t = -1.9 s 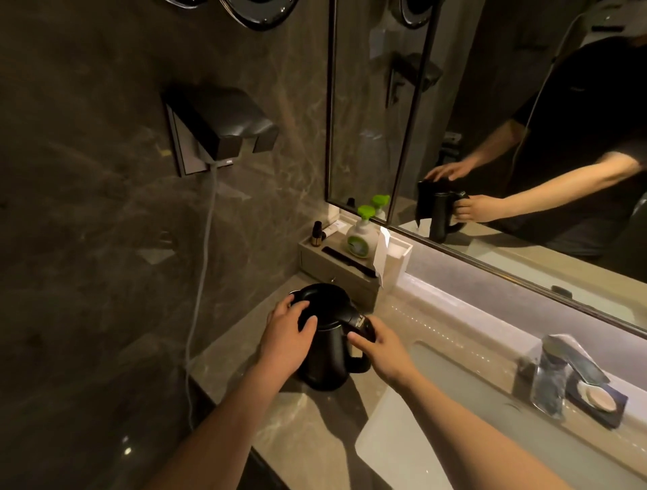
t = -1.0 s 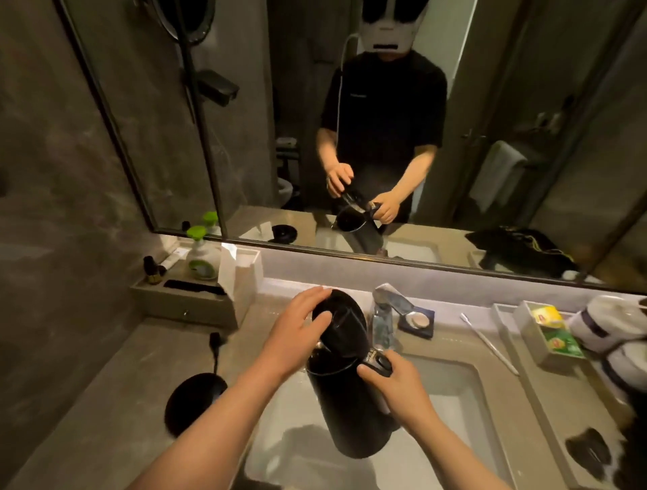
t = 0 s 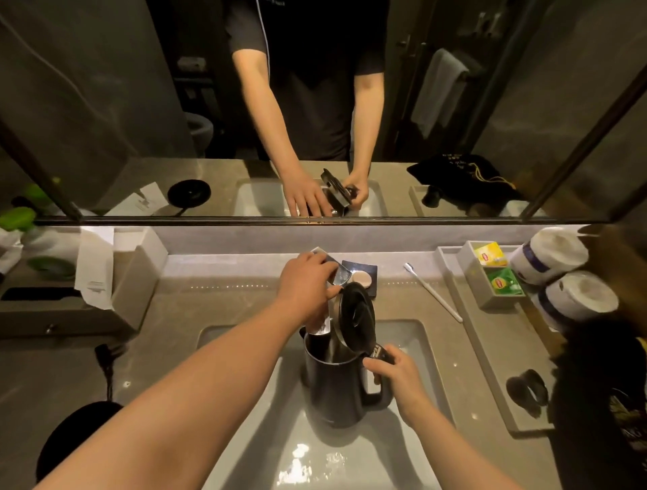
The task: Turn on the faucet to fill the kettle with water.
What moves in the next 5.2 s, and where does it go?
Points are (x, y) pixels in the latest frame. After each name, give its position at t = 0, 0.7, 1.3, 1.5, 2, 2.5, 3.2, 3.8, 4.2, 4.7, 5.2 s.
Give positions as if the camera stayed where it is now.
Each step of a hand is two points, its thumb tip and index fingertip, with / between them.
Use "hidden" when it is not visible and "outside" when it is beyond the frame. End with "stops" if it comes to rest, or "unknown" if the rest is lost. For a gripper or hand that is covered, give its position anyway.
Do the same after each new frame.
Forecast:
left hand: (340, 281)/(336, 264) (324, 275)/(330, 268) (317, 290)/(328, 263) stops
right hand: (362, 366)/(375, 367) (355, 353)/(361, 357) (353, 355)/(361, 358) (352, 355)/(362, 358) (353, 355)/(363, 359) (352, 359)/(363, 363) stops

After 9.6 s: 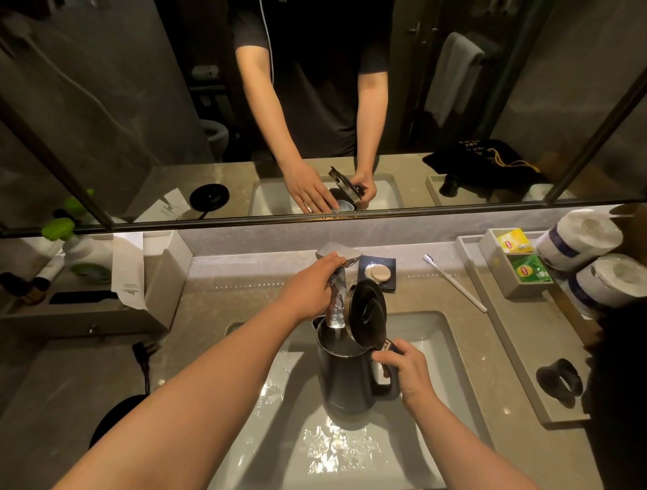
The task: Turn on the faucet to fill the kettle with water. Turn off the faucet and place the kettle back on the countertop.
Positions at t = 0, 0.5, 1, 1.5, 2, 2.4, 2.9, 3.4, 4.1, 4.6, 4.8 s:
black electric kettle: (348, 367) (347, 366) (347, 366) (347, 368) (347, 367) (346, 366) (352, 375) (358, 393) (316, 400) (209, 417) (132, 432)
left hand: (333, 283)/(345, 257) (332, 282)/(344, 257) (332, 283)/(345, 257) (330, 279)/(348, 255) (327, 280)/(349, 256) (324, 283)/(350, 258) (356, 281)/(357, 264) (324, 348)/(329, 322) (276, 367)/(254, 323) (144, 397)/(151, 374) (64, 437)/(61, 409)
right hand: (372, 358)/(384, 363) (371, 358)/(382, 358) (371, 358)/(382, 358) (371, 359)/(381, 360) (371, 358)/(384, 362) (371, 359)/(383, 362) (378, 368)/(392, 371) (391, 396)/(400, 388) (364, 393)/(375, 379) (246, 395)/(256, 366) (180, 408)/(189, 387)

